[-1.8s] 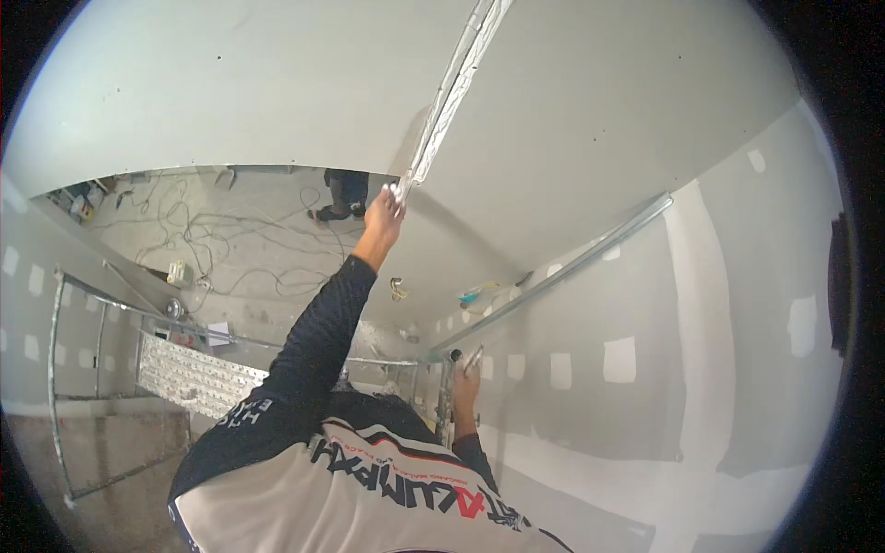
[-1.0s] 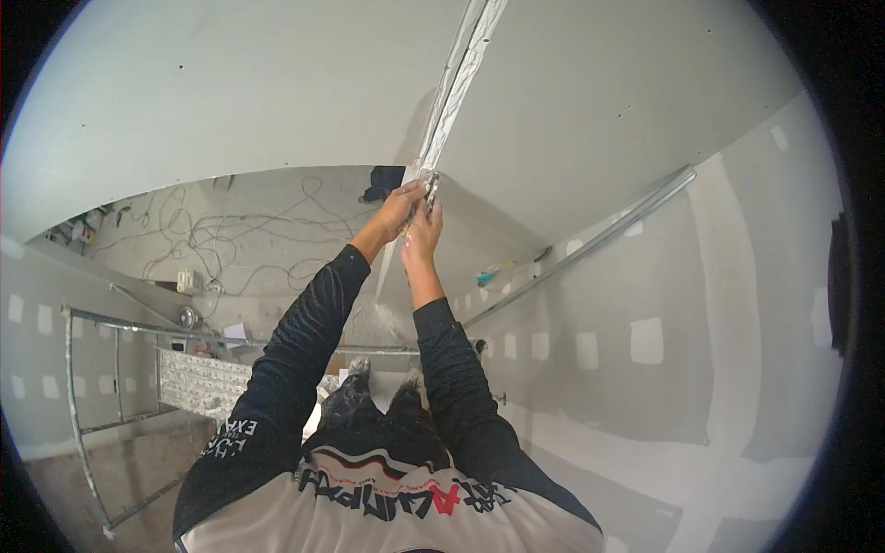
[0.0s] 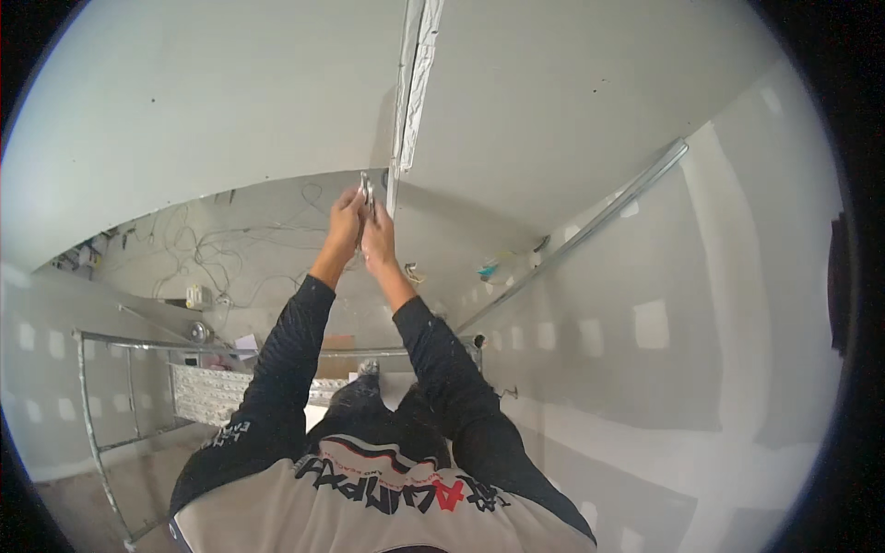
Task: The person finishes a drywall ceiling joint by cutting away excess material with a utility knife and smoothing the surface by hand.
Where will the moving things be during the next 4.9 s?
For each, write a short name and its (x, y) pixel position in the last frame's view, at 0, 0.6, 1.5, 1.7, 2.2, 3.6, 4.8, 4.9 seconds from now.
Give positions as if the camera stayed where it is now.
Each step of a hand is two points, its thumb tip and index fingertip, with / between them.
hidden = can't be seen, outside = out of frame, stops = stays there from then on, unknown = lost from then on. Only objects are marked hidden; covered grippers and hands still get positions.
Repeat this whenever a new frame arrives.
utility knife: (368, 195) (466, 352) (485, 351) (487, 353) (489, 349) (418, 335) hidden hidden
small scrap of white joint tape: hidden hidden (386, 187) (394, 175) (401, 164) (369, 322) hidden hidden
left hand: (364, 192)/(370, 191) (405, 165)/(409, 168) (392, 179)/(391, 181) (399, 168)/(399, 173) (404, 158)/(407, 163) (371, 315)/(372, 313) unknown
right hand: (364, 200)/(360, 197) (463, 360)/(471, 348) (480, 357)/(481, 352) (480, 360)/(481, 352) (484, 354)/(489, 346) (419, 342)/(416, 331) unknown

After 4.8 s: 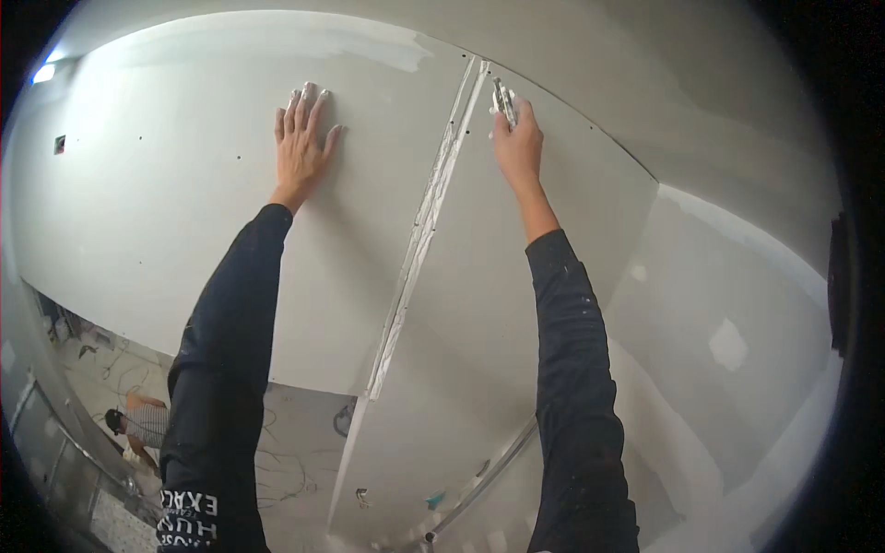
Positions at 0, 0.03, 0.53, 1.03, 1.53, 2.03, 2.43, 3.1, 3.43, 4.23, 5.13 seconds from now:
utility knife: (503, 102) (500, 97) (502, 80) (491, 69) (499, 68) (488, 83) (477, 106) (462, 143) (481, 155) (498, 76) (496, 78)
right hand: (497, 117)/(509, 100) (495, 109)/(508, 93) (495, 86)/(505, 72) (488, 75)/(499, 59) (492, 71)/(501, 57) (484, 89)/(493, 73) (475, 115)/(486, 96) (460, 158)/(473, 137) (479, 162)/(487, 142) (493, 78)/(502, 67) (491, 83)/(499, 70)

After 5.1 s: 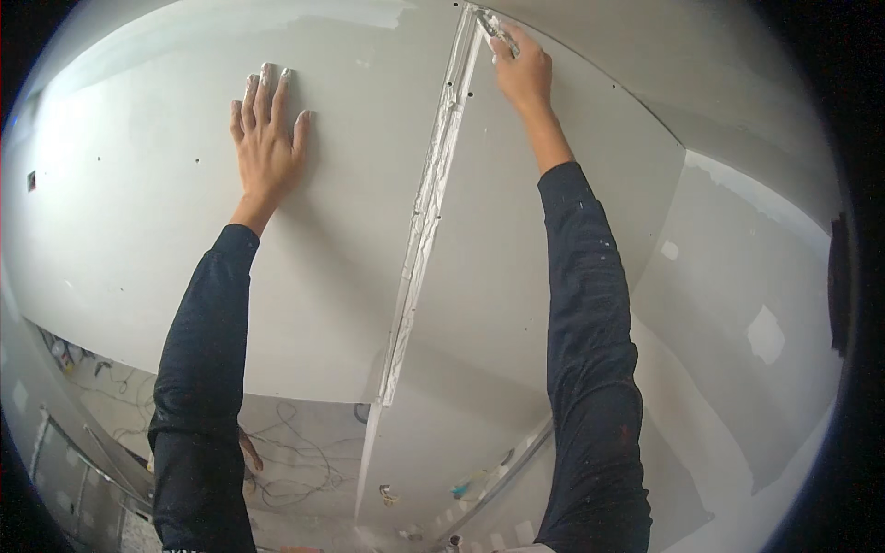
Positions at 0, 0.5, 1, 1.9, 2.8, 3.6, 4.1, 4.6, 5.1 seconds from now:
utility knife: (495, 32) (495, 26) (495, 31) (483, 86) (496, 44) (485, 107) (457, 286) (423, 440) (402, 519)
right hand: (490, 38)/(498, 23) (498, 37)/(504, 22) (497, 41)/(502, 26) (481, 92)/(488, 76) (485, 51)/(498, 34) (472, 116)/(483, 94) unknown

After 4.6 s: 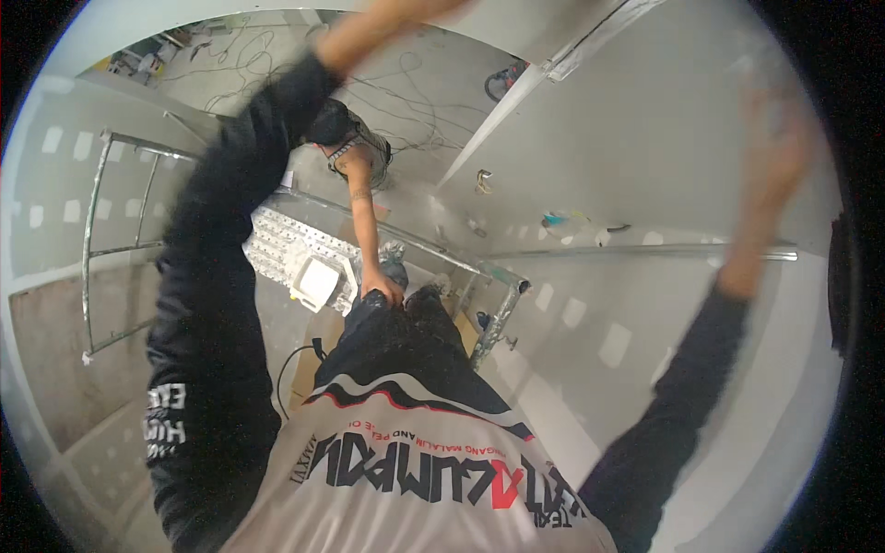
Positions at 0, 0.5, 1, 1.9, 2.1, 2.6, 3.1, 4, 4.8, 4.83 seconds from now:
utility knife: (603, 165) (491, 238) (469, 250) hidden hidden hidden hidden hidden hidden hidden
small scrap of white joint tape: hidden (467, 199) (449, 212) (397, 164) (378, 184) (369, 183) (384, 172) hidden hidden hidden
left hand: outside (473, 203)/(472, 199) (450, 211)/(454, 213) (403, 159)/(407, 159) (383, 179)/(387, 179) (371, 181)/(373, 178) (376, 162)/(386, 162) unknown
right hand: (761, 100)/(776, 80) (482, 244)/(500, 224) (472, 261)/(475, 239) unknown

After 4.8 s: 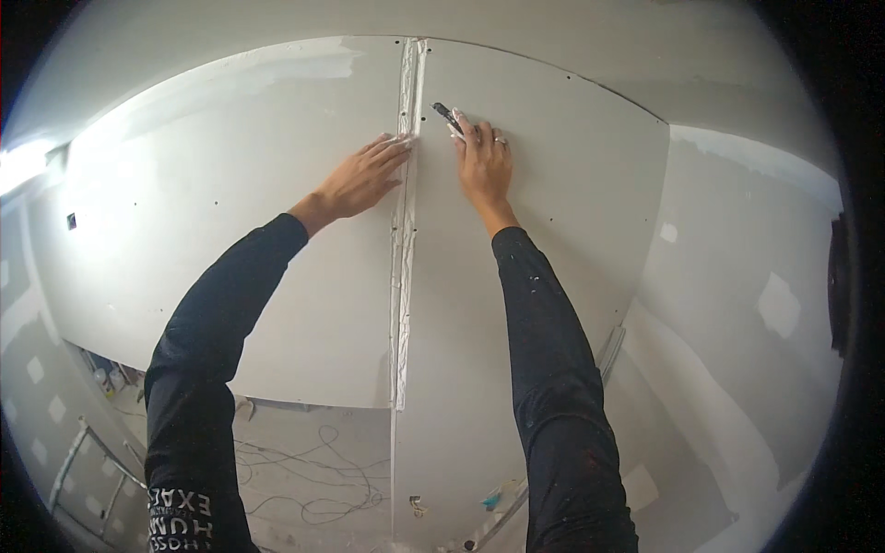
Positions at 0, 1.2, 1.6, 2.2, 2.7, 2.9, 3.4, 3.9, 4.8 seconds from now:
utility knife: (449, 119) (396, 54) (397, 57) (400, 63) (398, 67) (393, 54) (394, 62) (398, 80) (394, 76)
left hand: (397, 174)/(412, 139) (380, 83)/(394, 49) (385, 102)/(391, 54) (383, 111)/(394, 65) (384, 125)/(395, 80) (383, 113)/(387, 67) (379, 119)/(384, 77) (378, 141)/(384, 98) (382, 139)/(385, 94)
right hand: (457, 136)/(459, 109) (376, 71)/(410, 43) (378, 72)/(414, 48) (378, 80)/(417, 63) (375, 89)/(418, 69) (373, 74)/(414, 55) (367, 77)/(413, 66) (369, 99)/(415, 88) (370, 95)/(410, 82)

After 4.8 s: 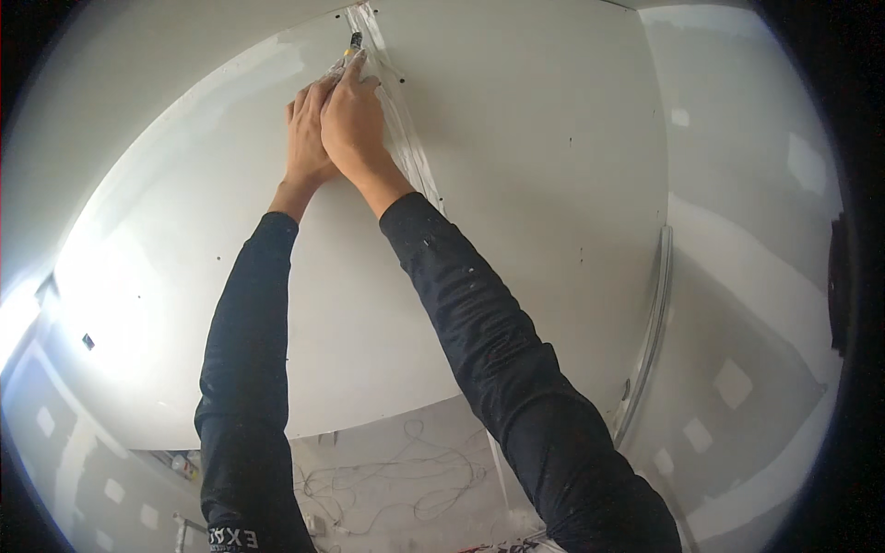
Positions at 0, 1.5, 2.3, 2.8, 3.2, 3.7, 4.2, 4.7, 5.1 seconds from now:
utility knife: (348, 53) (373, 112) (542, 488) (582, 495) (578, 486) (582, 494) (580, 488) (573, 427) (549, 481)
left hand: (365, 121)/(346, 73) (376, 177)/(371, 128) (454, 240)/(441, 193) (444, 299)/(456, 262) (416, 239)/(420, 201) (405, 231)/(394, 218) (409, 222)/(401, 216) (478, 401)/(474, 393) (421, 272)/(410, 264)
right hand: (331, 82)/(367, 52) (358, 144)/(391, 110) (543, 502)/(544, 483) (582, 502)/(577, 495) (575, 498)/(572, 497) (582, 498)/(580, 493) (578, 497)/(577, 492) (570, 435)/(568, 431) (550, 487)/(547, 482)

